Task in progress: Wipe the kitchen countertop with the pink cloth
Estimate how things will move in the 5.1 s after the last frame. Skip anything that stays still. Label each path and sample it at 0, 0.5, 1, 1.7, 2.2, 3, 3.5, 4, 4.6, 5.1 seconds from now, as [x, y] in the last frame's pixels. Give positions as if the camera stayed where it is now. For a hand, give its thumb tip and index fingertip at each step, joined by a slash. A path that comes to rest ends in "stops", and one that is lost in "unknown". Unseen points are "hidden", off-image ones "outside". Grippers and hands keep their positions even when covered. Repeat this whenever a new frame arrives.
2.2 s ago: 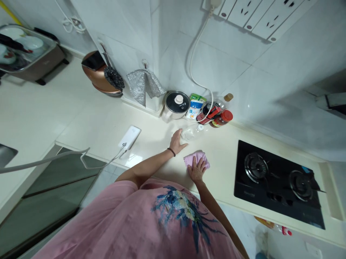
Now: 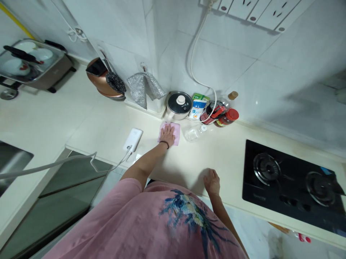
pink cloth: [170, 133] [179, 154] [163, 141] [157, 158] [158, 161] [184, 171] [184, 170] [189, 158] [185, 174] [178, 152]
left hand: [173, 136]/[172, 128] [184, 160]/[185, 149] [169, 147]/[168, 137] [164, 164]/[163, 153] [164, 167]/[164, 155] [188, 178]/[189, 167] [150, 160]/[149, 163] [149, 161]/[150, 161] [149, 161]/[150, 160] [149, 161]/[150, 155]
right hand: [206, 177]/[209, 170] [206, 177]/[209, 169] [205, 177]/[208, 169] [204, 177]/[208, 169] [205, 177]/[208, 169] [204, 177]/[208, 170] [178, 177]/[178, 166] [182, 164]/[183, 155] [179, 184]/[175, 174] [174, 159]/[172, 149]

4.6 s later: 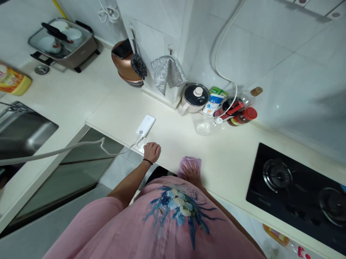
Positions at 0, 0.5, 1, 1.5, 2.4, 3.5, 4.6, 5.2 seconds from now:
pink cloth: [190, 167] [187, 144] [175, 124] [168, 154] [195, 146] [213, 163] [238, 157] [206, 131]
clear plastic bottle: [208, 127] [208, 127] [208, 127] [208, 127] [208, 127] [209, 124] [190, 121] [199, 120]
left hand: [158, 148]/[159, 147] [158, 148]/[159, 143] [159, 149]/[157, 140] [160, 150]/[154, 138] [160, 149]/[157, 139] [212, 134]/[205, 118] [194, 128]/[187, 116] [194, 132]/[187, 119]
right hand: [184, 175]/[181, 165] [182, 150]/[181, 141] [168, 129]/[170, 121] [164, 163]/[161, 153] [188, 149]/[192, 141] [205, 165]/[210, 158] [231, 154]/[237, 150] [197, 136]/[202, 128]

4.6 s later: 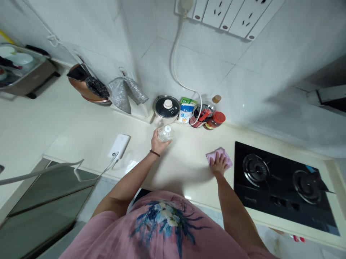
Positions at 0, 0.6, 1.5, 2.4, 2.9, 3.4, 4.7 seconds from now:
pink cloth: [219, 159] [185, 139] [211, 160] [224, 196] [170, 176] [213, 191] [153, 165]
clear plastic bottle: [164, 134] [173, 131] stops
white power bank: [119, 146] [119, 146] [119, 146] [119, 146] [119, 146] [119, 146] [76, 134]
left hand: [170, 140]/[161, 129] [171, 144]/[162, 132] [136, 166]/[135, 157] [137, 166]/[137, 158] [136, 166]/[136, 157] [137, 166]/[137, 158] [83, 140]/[72, 129]
right hand: [212, 157]/[217, 152] [177, 146]/[181, 136] [203, 161]/[209, 154] [216, 191]/[224, 187] [165, 184]/[162, 174] [205, 188]/[212, 182] [147, 174]/[148, 164]

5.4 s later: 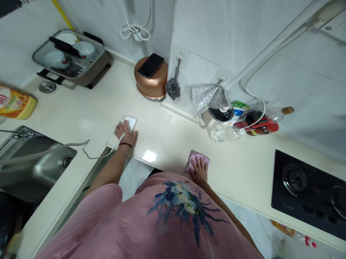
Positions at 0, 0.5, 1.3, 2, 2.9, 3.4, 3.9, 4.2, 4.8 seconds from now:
pink cloth: [197, 163] [181, 152] [143, 146] [143, 146] [188, 154] [148, 130] [192, 149] [164, 125] [169, 122]
clear plastic bottle: [225, 135] [225, 135] [220, 141] [191, 162] [232, 160] stops
left hand: [136, 132]/[126, 122] [182, 153]/[185, 146] [149, 149]/[142, 140] [149, 148]/[142, 140] [192, 162]/[194, 150] [154, 133]/[144, 124] [195, 157]/[197, 145] [169, 129]/[164, 120] [177, 125]/[172, 116]
right hand: [191, 169]/[191, 160] [187, 153]/[190, 148] [218, 143]/[225, 135] [190, 160]/[190, 162] [226, 161]/[240, 157] [215, 175]/[223, 173] [211, 174]/[219, 173] stops

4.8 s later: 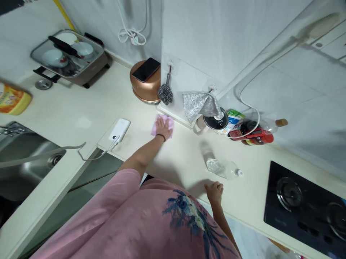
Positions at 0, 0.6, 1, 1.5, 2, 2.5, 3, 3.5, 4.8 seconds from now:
pink cloth: [163, 126] [177, 133] [179, 137] [183, 142] [161, 130] [164, 141] [158, 150] [132, 147] [162, 148]
left hand: [172, 130]/[167, 120] [182, 139]/[182, 129] unknown
right hand: [204, 184]/[209, 183] [206, 183]/[211, 181] [204, 182]/[210, 181] [206, 184]/[210, 182] [205, 182]/[210, 182] [206, 183]/[215, 182] [206, 182]/[214, 181] [207, 183]/[217, 181] [206, 183]/[218, 182]

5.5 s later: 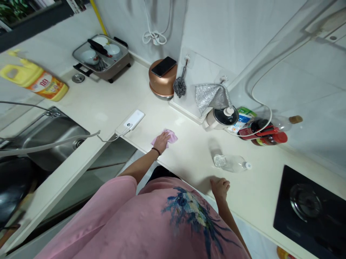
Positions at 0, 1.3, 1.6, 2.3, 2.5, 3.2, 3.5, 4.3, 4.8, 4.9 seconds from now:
pink cloth: [165, 138] [178, 152] [170, 142] [142, 135] [142, 135] [149, 137] [178, 152] [175, 138] [166, 124] [156, 118]
clear plastic bottle: [231, 163] [231, 163] [231, 164] [195, 162] [181, 162] [219, 160] [229, 163] stops
left hand: [166, 142]/[171, 136] [180, 154]/[183, 151] [170, 146]/[174, 143] [145, 138]/[145, 131] [145, 138]/[145, 131] [151, 138]/[151, 132] [181, 158]/[184, 150] [181, 143]/[180, 134] [170, 128]/[170, 120] [162, 120]/[159, 114]
right hand: [213, 179]/[224, 179] [211, 177]/[221, 175] [220, 169]/[239, 167] [198, 162]/[197, 160] [179, 161]/[181, 162] [212, 164]/[222, 157] [219, 168]/[229, 166] [210, 180]/[215, 177] [208, 179]/[212, 176] [206, 179]/[210, 176]

